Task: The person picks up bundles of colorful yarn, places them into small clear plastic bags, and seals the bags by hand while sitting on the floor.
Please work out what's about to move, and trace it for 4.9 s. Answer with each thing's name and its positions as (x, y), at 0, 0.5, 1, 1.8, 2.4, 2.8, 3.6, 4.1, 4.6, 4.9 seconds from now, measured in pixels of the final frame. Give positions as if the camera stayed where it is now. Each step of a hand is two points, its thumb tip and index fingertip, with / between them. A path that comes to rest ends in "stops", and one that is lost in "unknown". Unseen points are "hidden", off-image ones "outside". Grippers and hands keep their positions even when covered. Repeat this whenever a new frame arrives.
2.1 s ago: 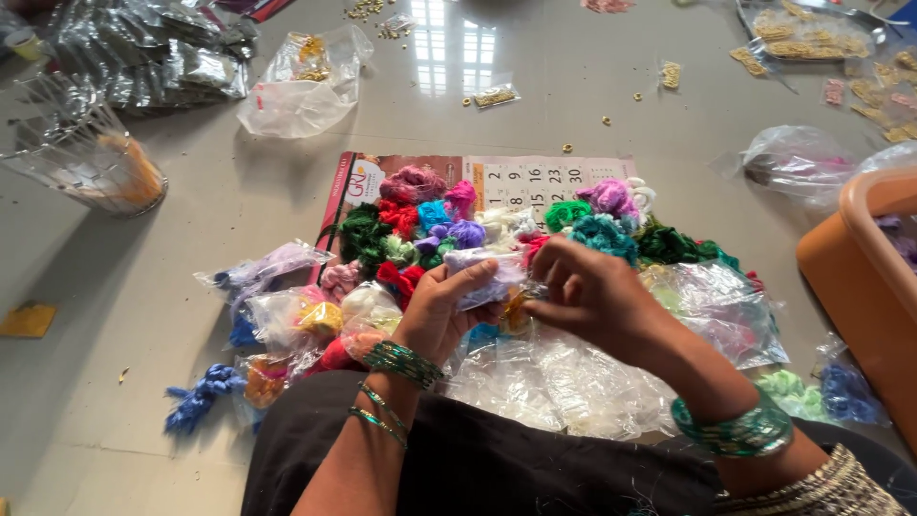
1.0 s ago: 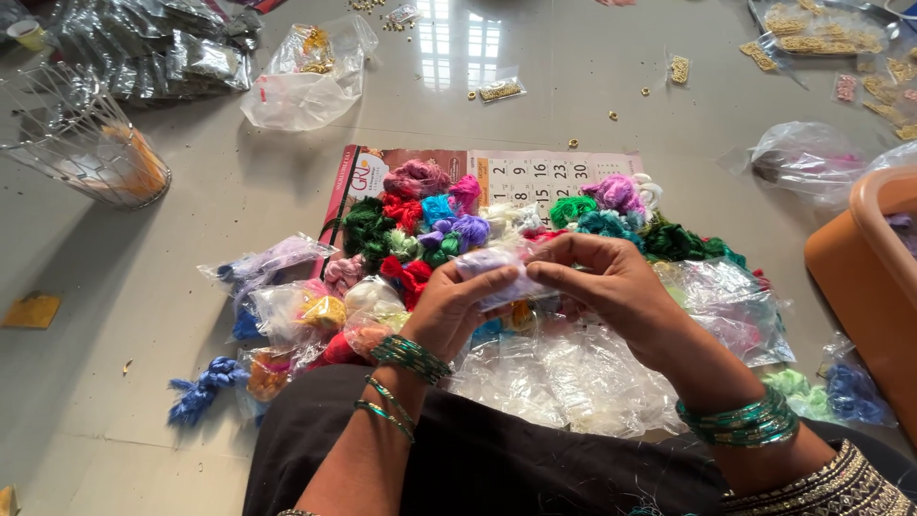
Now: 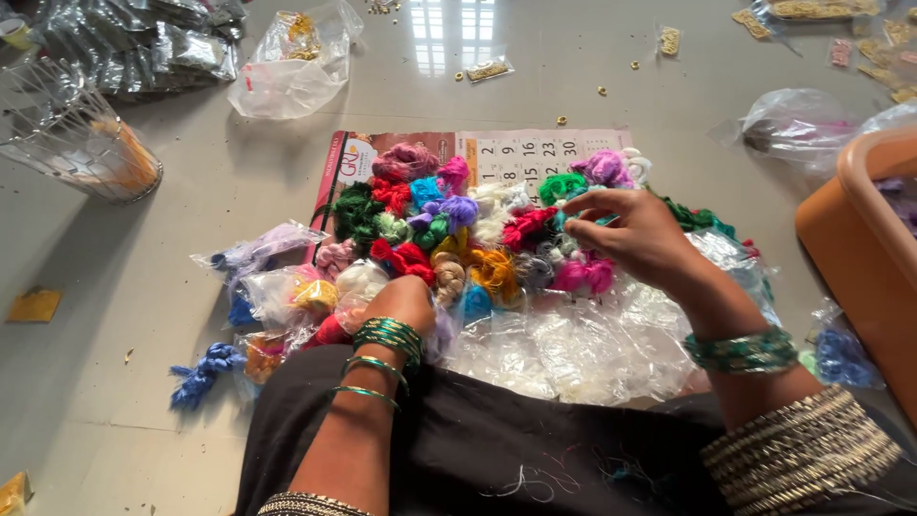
small clear plastic bag: hidden hidden (484, 291) (487, 256) (448, 214) (484, 240) (463, 253) (547, 340) (476, 350) (458, 305)
left hand: (422, 307)/(423, 302) (421, 308)/(420, 300) (427, 277)/(429, 275) (462, 238)/(478, 242) (417, 227)/(398, 198) (462, 254)/(407, 199) (473, 241)/(482, 247) (541, 316)/(537, 329) (525, 372)/(517, 370) (462, 311)/(472, 308)
right hand: (571, 223)/(563, 212) (492, 318)/(473, 299) (506, 264)/(501, 264) (528, 228)/(531, 219) (515, 224)/(506, 227) (541, 209)/(531, 205) (480, 288)/(486, 248) (603, 321)/(596, 293) (527, 400)/(532, 339) (573, 288)/(564, 281)

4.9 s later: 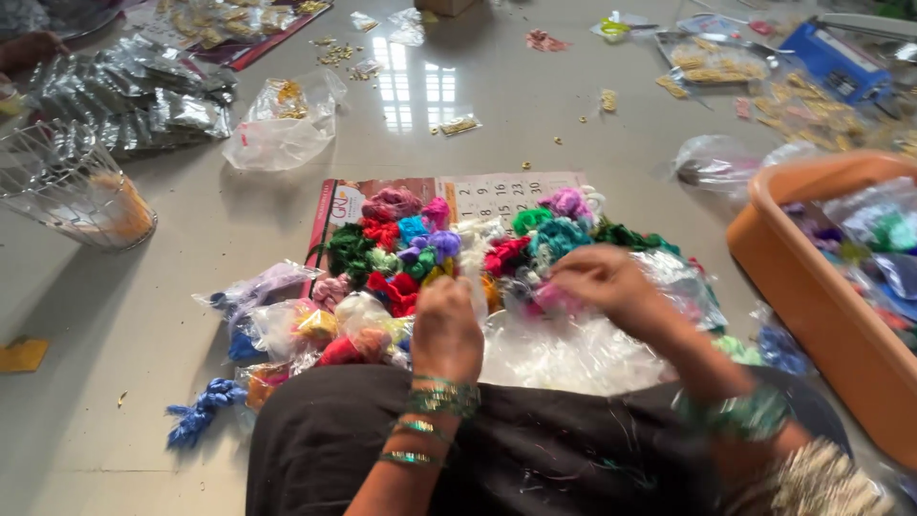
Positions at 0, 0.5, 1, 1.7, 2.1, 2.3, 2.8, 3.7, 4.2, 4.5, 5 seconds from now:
small clear plastic bag: (466, 294) (452, 229) (452, 235) (543, 340) (532, 312) stops
teal yarn bundle: (560, 241) (558, 229) (584, 230) (596, 147) (565, 187) (594, 203) (545, 233) (479, 266) (490, 270) (500, 266) (485, 260)
left hand: (463, 308)/(471, 306) (423, 259)/(425, 236) (430, 268)/(430, 244) (529, 384)/(550, 382) (541, 303)/(541, 284) (508, 300)/(512, 298) (434, 255)/(445, 274) (450, 241)/(485, 250) (500, 275)/(501, 274) (493, 269)/(488, 245) (477, 250)/(486, 249)
right hand: (557, 280)/(548, 277) (574, 211)/(562, 198) (610, 214)/(610, 213) (621, 101)/(601, 111) (597, 119)/(561, 131) (668, 131)/(642, 127) (646, 188)/(627, 191) (518, 248)/(506, 251) (509, 276)/(507, 270) (518, 254)/(523, 249) (502, 260)/(491, 240)

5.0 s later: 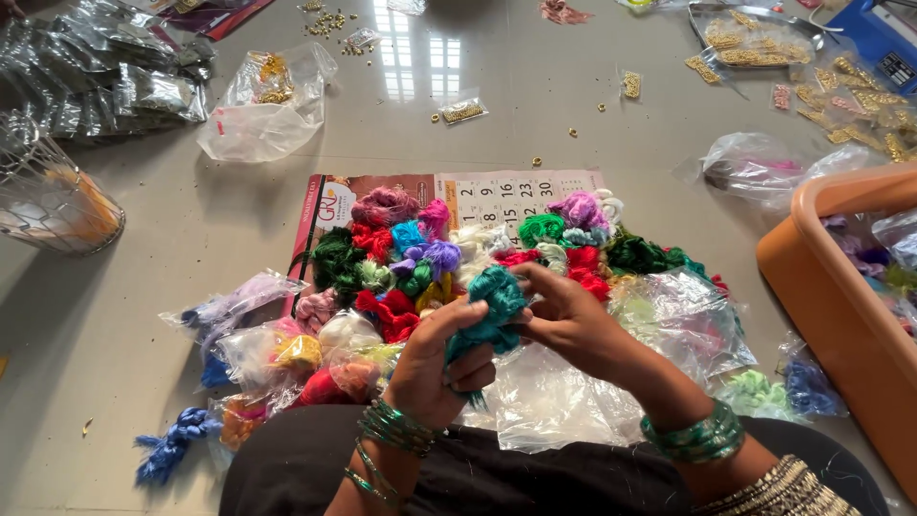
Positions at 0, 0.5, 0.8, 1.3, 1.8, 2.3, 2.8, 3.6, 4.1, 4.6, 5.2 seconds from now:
small clear plastic bag: (547, 407) (547, 407) (547, 407) (547, 407) (547, 407) (547, 407) (549, 387) (492, 349) (500, 292) (482, 304) (504, 327)
teal yarn bundle: (489, 312) (481, 314) (501, 292) (515, 287) (563, 274) (512, 291) (635, 244) (524, 339) (503, 338) (527, 338) (509, 329)
left hand: (480, 311)/(490, 308) (464, 293)/(490, 314) (443, 277)/(450, 279) (504, 325)/(501, 304) (491, 316)/(493, 278) (510, 309)/(487, 281) (522, 414)/(522, 385) (470, 311)/(457, 302) (446, 322)/(469, 304) (472, 329)/(470, 286) (501, 347)/(508, 290)
right hand: (508, 316)/(496, 289) (509, 331)/(492, 291) (567, 269)/(554, 250) (537, 274)/(510, 274) (582, 284)/(544, 259) (532, 282)/(509, 249) (624, 236)/(625, 203) (520, 365)/(486, 313) (499, 339)/(487, 301) (508, 321)/(499, 321) (513, 321)/(513, 292)

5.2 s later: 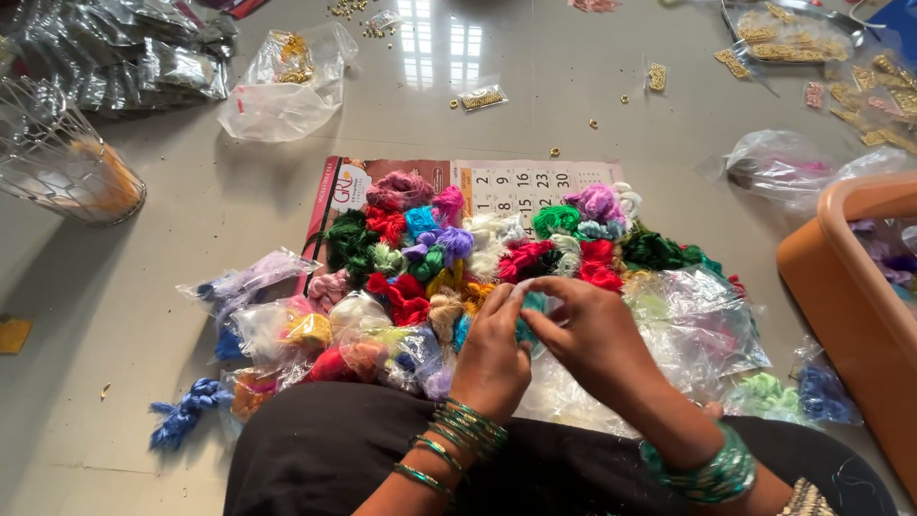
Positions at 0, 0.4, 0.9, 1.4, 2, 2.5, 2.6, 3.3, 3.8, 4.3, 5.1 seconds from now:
small clear plastic bag: (521, 315) (484, 315) (515, 325) (426, 352) (405, 350) (407, 371) (395, 359) stops
teal yarn bundle: (524, 318) (484, 323) (515, 332) (443, 361) hidden hidden hidden (419, 353) stops
small clear plastic bag: hidden hidden hidden hidden hidden hidden hidden (483, 276) (503, 308) (474, 293) (397, 242)
purple yarn bundle: (449, 242) (449, 242) (449, 242) (449, 242) (449, 242) (449, 242) (449, 242) (449, 242) (449, 242) (449, 242) (481, 222)
left hand: (515, 337)/(525, 280) (483, 335)/(484, 289) (529, 344)/(488, 265) (382, 338)/(368, 336) (457, 355)/(435, 305) (467, 362)/(420, 305) (470, 344)/(444, 298) (457, 279)/(463, 279) (514, 342)/(503, 322) (455, 288)/(457, 286) (389, 251)/(383, 254)
right hand: (529, 311)/(530, 282) (584, 271)/(579, 256) (544, 317)/(536, 307) (625, 269)/(619, 265) (656, 287)/(650, 286) (630, 327)/(629, 304) (617, 319)/(606, 295) (565, 290)/(555, 290) (551, 289)/(543, 291) (572, 276)/(563, 277) (502, 213)/(495, 213)

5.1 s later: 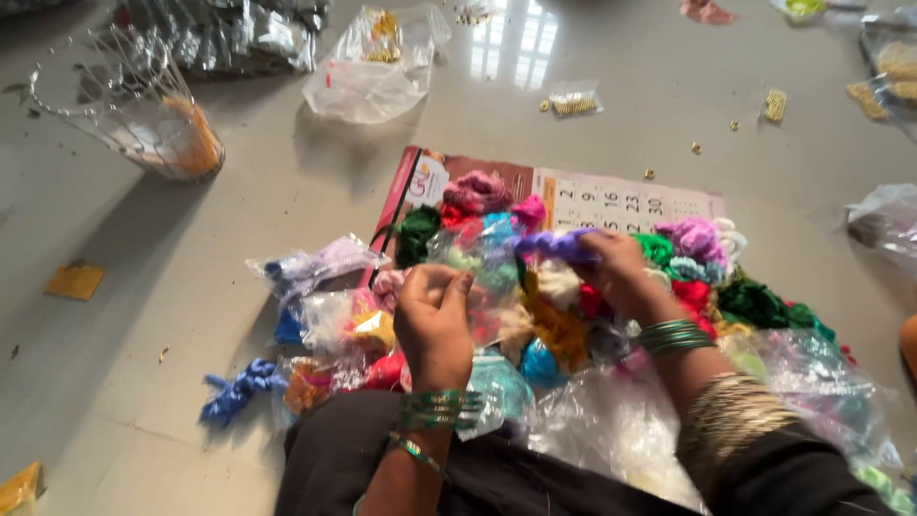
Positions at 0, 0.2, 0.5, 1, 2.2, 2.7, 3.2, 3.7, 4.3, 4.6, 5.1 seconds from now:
small clear plastic bag: (477, 265) (505, 297) (539, 322) (591, 347) (618, 365) (612, 376) (635, 402) (636, 392) (625, 411) (611, 428) (515, 355)
purple yarn bundle: (559, 247) (606, 266) (686, 340) (653, 397) (850, 383) (751, 409) (672, 416) (648, 383) (629, 417) (615, 443) (513, 354)
left hand: (467, 275)/(460, 277) (488, 290)/(496, 279) (518, 312)/(525, 310) (567, 336)/(569, 331) (589, 343)/(575, 341) (609, 377)/(604, 358) (626, 403)/(630, 362) (626, 390)/(627, 342) (609, 400)/(603, 330) (598, 400)/(604, 378) (475, 328)/(468, 316)
right hand: (581, 239)/(572, 236) (646, 252)/(627, 258) (752, 295)/(710, 302) (597, 380)/(603, 331) (778, 332)/(765, 315) (674, 373)/(650, 352) (657, 392)/(624, 374) (625, 370)/(625, 340) (617, 384)/(619, 372) (606, 395)/(593, 399) (719, 326)/(704, 318)

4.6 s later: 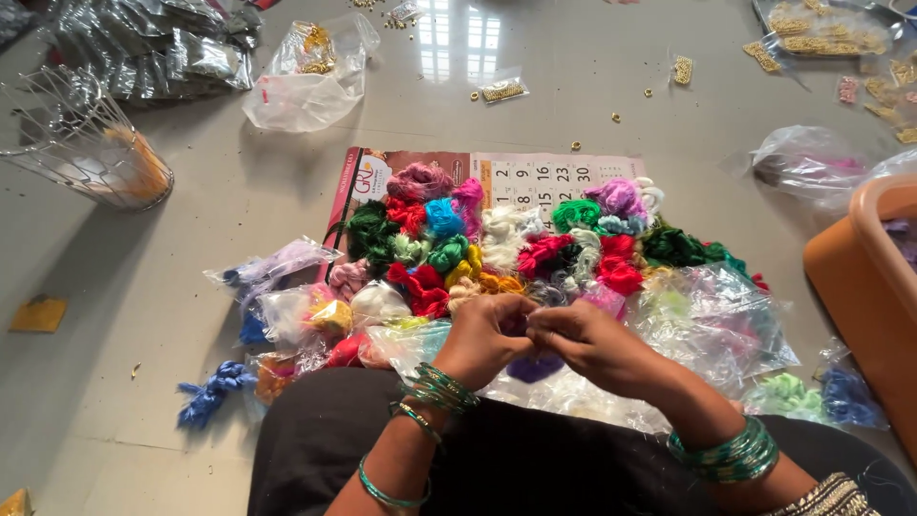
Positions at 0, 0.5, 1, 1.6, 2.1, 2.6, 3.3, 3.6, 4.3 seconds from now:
small clear plastic bag: (533, 351) (466, 317) (471, 320) (433, 312) stops
purple yarn bundle: (534, 361) (463, 316) (468, 318) (432, 312) stops
small clear plastic bag: hidden hidden hidden (551, 311) (531, 309) (538, 304) (551, 299) (523, 296) (418, 223)
left hand: (534, 340)/(538, 321) (430, 301)/(424, 291) (451, 313)/(413, 297) (523, 324)/(528, 324) (521, 313)/(518, 312) (506, 298)/(504, 287) (511, 307)/(501, 316) (518, 333)/(516, 322) (427, 254)/(423, 253)
right hand: (537, 332)/(529, 339) (630, 261)/(620, 258) (562, 411)/(558, 372) (595, 318)/(578, 302) (550, 307)/(551, 289) (571, 288)/(560, 287) (585, 273)/(570, 250) (549, 295)/(529, 298) (479, 240)/(486, 227)

